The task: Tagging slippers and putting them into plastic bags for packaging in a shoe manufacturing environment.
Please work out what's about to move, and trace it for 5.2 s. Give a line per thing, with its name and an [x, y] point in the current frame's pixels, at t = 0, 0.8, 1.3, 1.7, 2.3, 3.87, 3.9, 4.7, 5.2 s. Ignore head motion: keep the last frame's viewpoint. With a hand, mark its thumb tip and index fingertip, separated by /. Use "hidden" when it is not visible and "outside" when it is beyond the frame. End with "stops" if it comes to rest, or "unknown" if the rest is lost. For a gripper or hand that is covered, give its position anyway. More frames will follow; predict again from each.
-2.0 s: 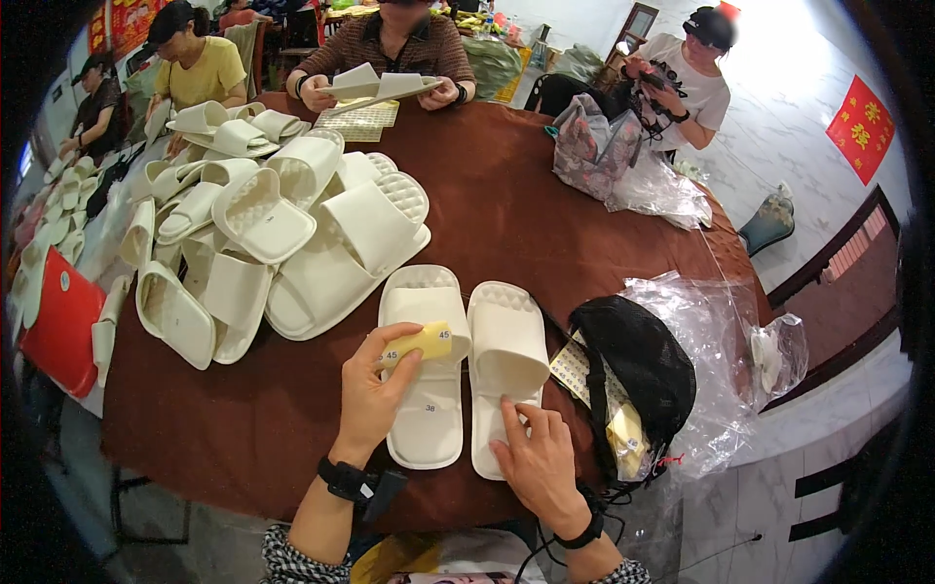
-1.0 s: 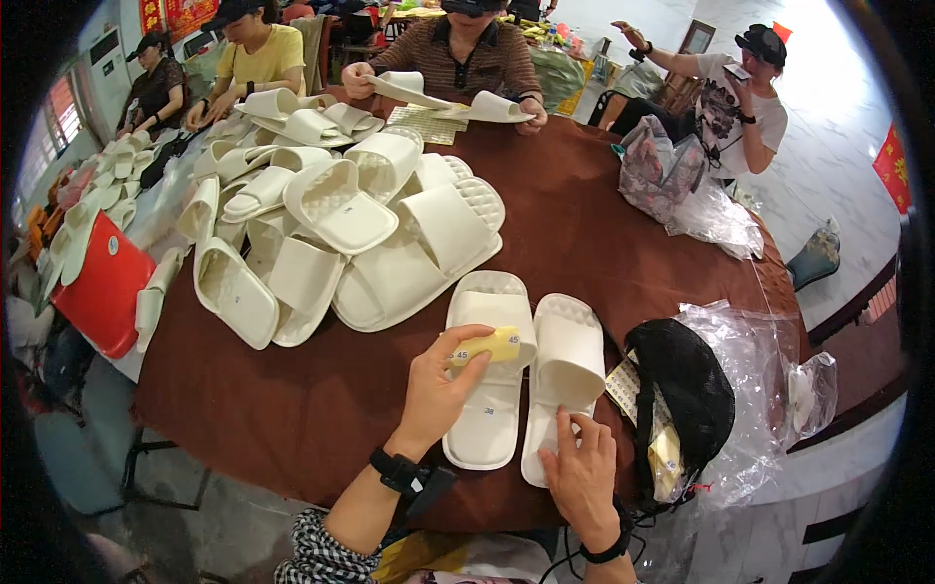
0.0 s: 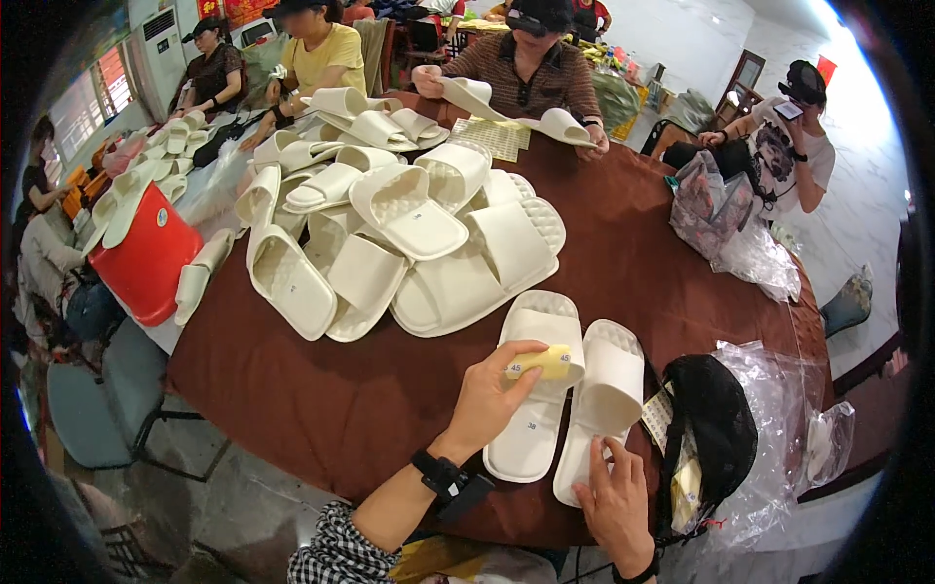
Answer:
yellow size-sticker sheet: [539, 362] [526, 350] [522, 349] [526, 351] [513, 347] [517, 354] [517, 354] [524, 356] [555, 404]
left hand: [540, 373]/[543, 348] [525, 356]/[528, 333] [523, 357]/[525, 335] [523, 359]/[526, 336] [511, 356]/[513, 335] [512, 359]/[516, 339] [514, 360]/[517, 340] [521, 364]/[525, 340] [549, 413]/[560, 332]
right hand: [578, 489]/[598, 445] [537, 422]/[537, 414] [531, 425]/[537, 418] [536, 426]/[545, 416] [522, 433]/[530, 425] [666, 499]/[675, 494] [666, 499]/[675, 494] [691, 490]/[693, 483] [565, 436]/[583, 379]

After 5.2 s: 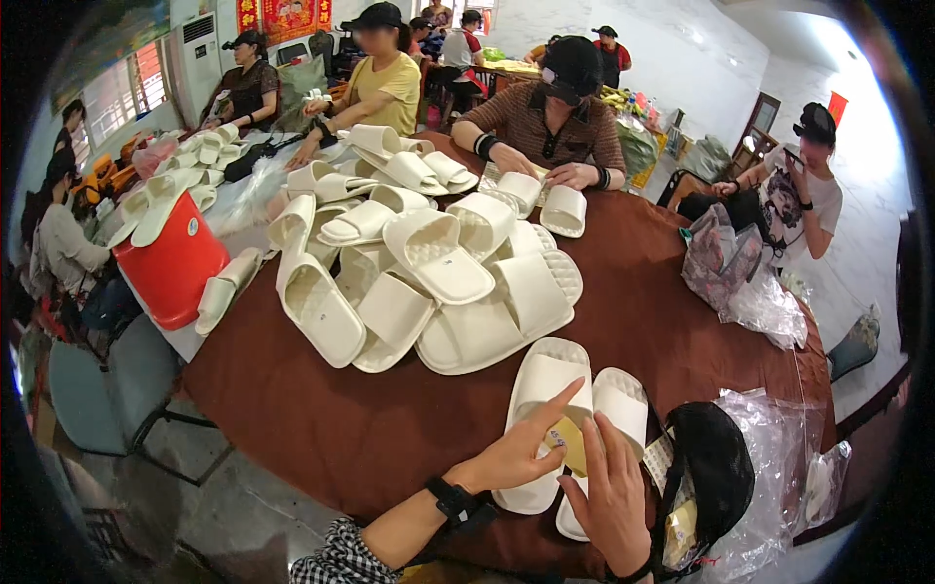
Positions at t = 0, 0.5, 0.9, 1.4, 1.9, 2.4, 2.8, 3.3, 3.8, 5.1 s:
yellow size-sticker sheet: [567, 444] [637, 397] [632, 396] [644, 399] [657, 391] [625, 397] [622, 397] [622, 397] [628, 397] [697, 402]
cream slipper: [545, 412] [545, 412] [545, 424] [545, 422] [551, 430] [554, 431] [557, 427] [555, 425] [553, 426] [581, 424]
cream slipper: [614, 431] [614, 431] [602, 455] [598, 460] [606, 452] [608, 463] [608, 464] [608, 462] [608, 460] [618, 429]
left hand: [560, 453]/[577, 378] [556, 416]/[565, 373] [531, 405]/[532, 370] [520, 399]/[528, 376] [532, 430]/[534, 380] [544, 448]/[546, 376] [597, 474]/[605, 401] [592, 472]/[608, 405] [539, 425]/[522, 365] [573, 489]/[581, 426]
right hand: [573, 474]/[595, 422] [629, 402]/[638, 356] [623, 402]/[630, 381] [628, 405]/[632, 394] [645, 391]/[651, 382] [614, 399]/[624, 379] [611, 399]/[620, 381] [612, 398]/[621, 383] [617, 397]/[626, 387] [707, 378]/[696, 373]

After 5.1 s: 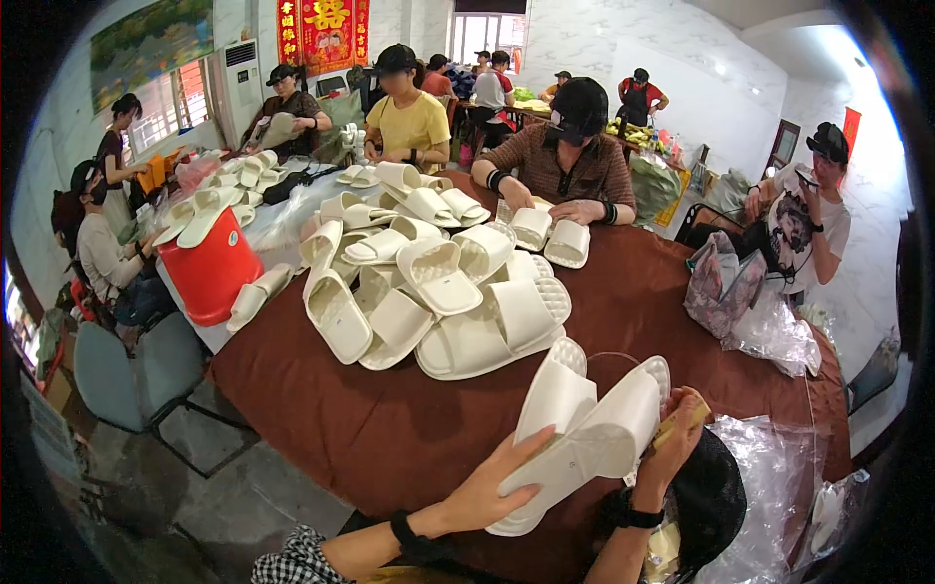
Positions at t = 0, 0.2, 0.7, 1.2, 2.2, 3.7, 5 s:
yellow size-sticker sheet: [681, 420] [687, 424] [573, 421] [533, 440] [579, 415] [689, 411] [633, 416]
cream slipper: [546, 423] [523, 376] [367, 248] [368, 264] [356, 261] stops
cream slipper: [592, 438] [596, 403] [359, 199] [396, 234] stops
cream slipper: [481, 337] [481, 337] [481, 337] [481, 337] [471, 340] [519, 423] [504, 437]
cream slipper: [520, 310] [520, 310] [520, 310] [520, 310] [519, 314] [593, 412] [569, 479]
left hand: [542, 490]/[553, 430] [495, 480]/[506, 416] [337, 262]/[333, 240] [372, 272]/[338, 254] [507, 354]/[517, 326] [524, 449]/[531, 424] [512, 431]/[548, 393]
right hand: [690, 396]/[680, 392] [694, 402]/[687, 399] [565, 422]/[573, 406] [525, 446]/[533, 427] [567, 415]/[580, 401] [671, 404]/[674, 395] [613, 417]/[620, 399]

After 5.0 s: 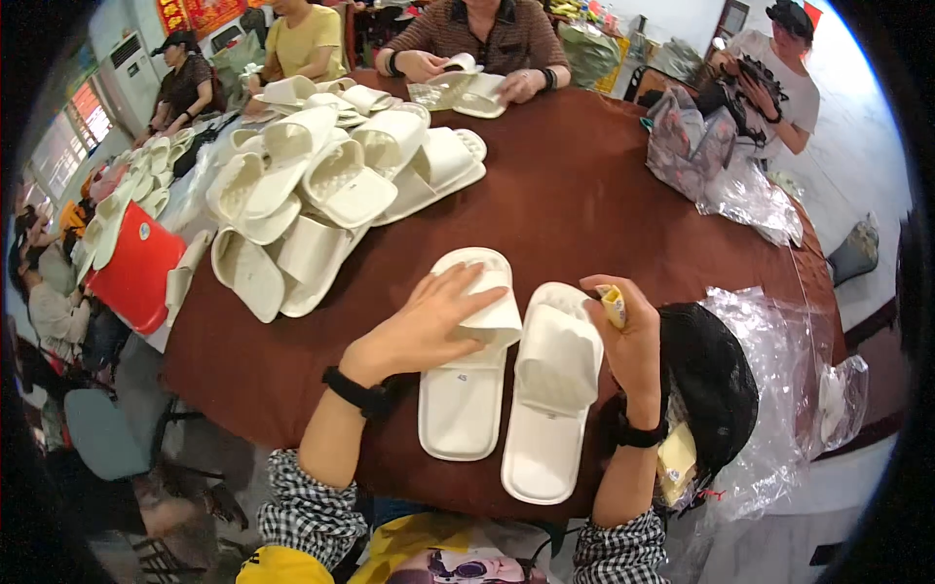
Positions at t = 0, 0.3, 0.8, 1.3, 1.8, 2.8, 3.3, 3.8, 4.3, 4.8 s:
yellow size-sticker sheet: [614, 305] [579, 356] [580, 336] [534, 362] [533, 346] [505, 306] stops
cream slipper: [552, 391] [552, 395] [555, 372] stops
small round size 38 sticker: hidden [554, 419] [558, 394] hidden hidden hidden hidden hidden hidden hidden
left hand: [474, 345]/[505, 292] [479, 348]/[504, 298] [494, 341]/[515, 294] [521, 382]/[539, 342] [501, 353]/[512, 329] [480, 311]/[479, 292] stops
right hand: [589, 309]/[594, 285] [558, 390]/[557, 321] [554, 357]/[563, 286] [512, 380]/[536, 282] [521, 384]/[528, 295] [567, 395]/[574, 387] [564, 395]/[571, 390] [567, 400]/[578, 393] stops

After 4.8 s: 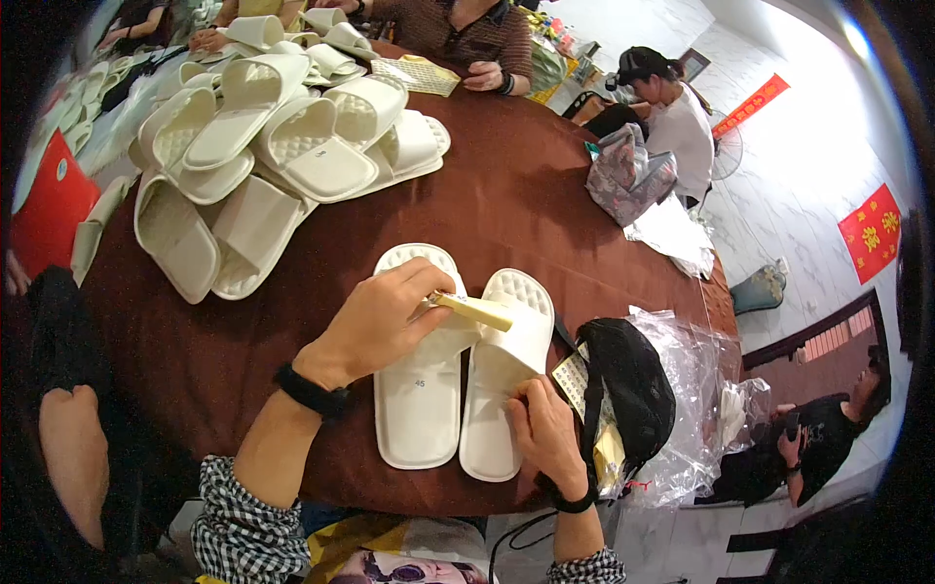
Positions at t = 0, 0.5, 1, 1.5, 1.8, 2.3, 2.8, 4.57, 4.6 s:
yellow size-sticker sheet: [473, 310] [458, 313] [467, 316] [489, 334] [509, 344] [512, 345] [497, 331] [493, 344] [496, 345]
left hand: [441, 312]/[446, 291] [425, 318]/[431, 296] [431, 323]/[440, 301] [451, 340]/[461, 319] [480, 354]/[487, 326] [478, 352]/[485, 326] [466, 336]/[475, 315] [462, 354]/[474, 339] [461, 354]/[474, 338]
right hand: [511, 402]/[520, 396] [614, 450]/[617, 449] [600, 467]/[608, 467] [591, 468]/[599, 466] [600, 468]/[605, 462] [598, 469]/[607, 452] [548, 381]/[557, 370] [508, 362]/[517, 356] [515, 366]/[523, 360]

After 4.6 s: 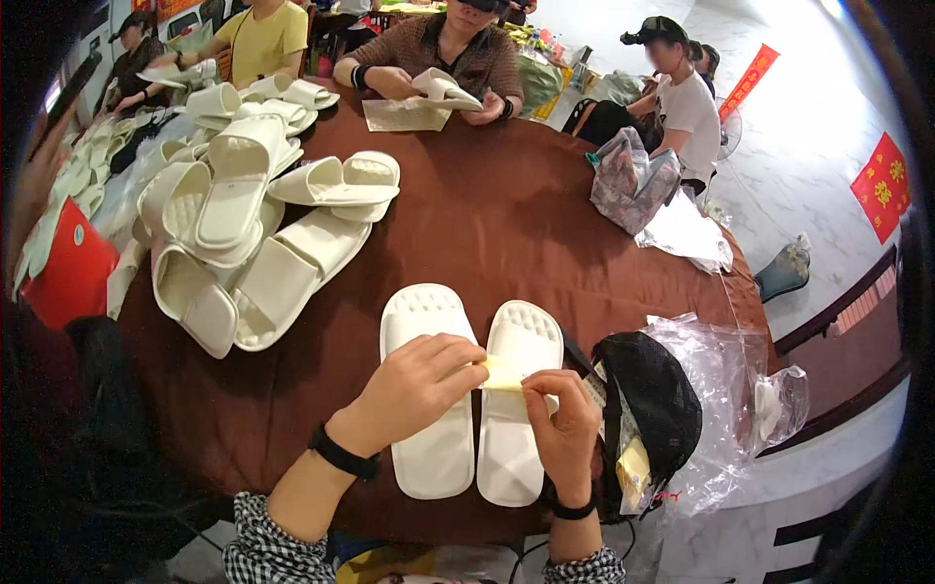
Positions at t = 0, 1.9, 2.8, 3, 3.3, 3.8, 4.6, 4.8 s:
yellow size-sticker sheet: [503, 375] [495, 356] [482, 323] [472, 317] [477, 320] [479, 328] [505, 379] [485, 383]
left hand: [469, 386]/[478, 371] [464, 366]/[471, 351] [441, 340]/[446, 322] [435, 331]/[435, 313] [439, 334]/[439, 316] [444, 343]/[444, 325] [467, 389]/[485, 378] [469, 398]/[488, 388]
right hand: [525, 392]/[532, 386] [525, 449]/[523, 422] [522, 456]/[522, 432] [520, 454]/[521, 429] [522, 455]/[526, 429] [520, 453]/[519, 428] [507, 427]/[535, 368] [485, 407]/[499, 337]

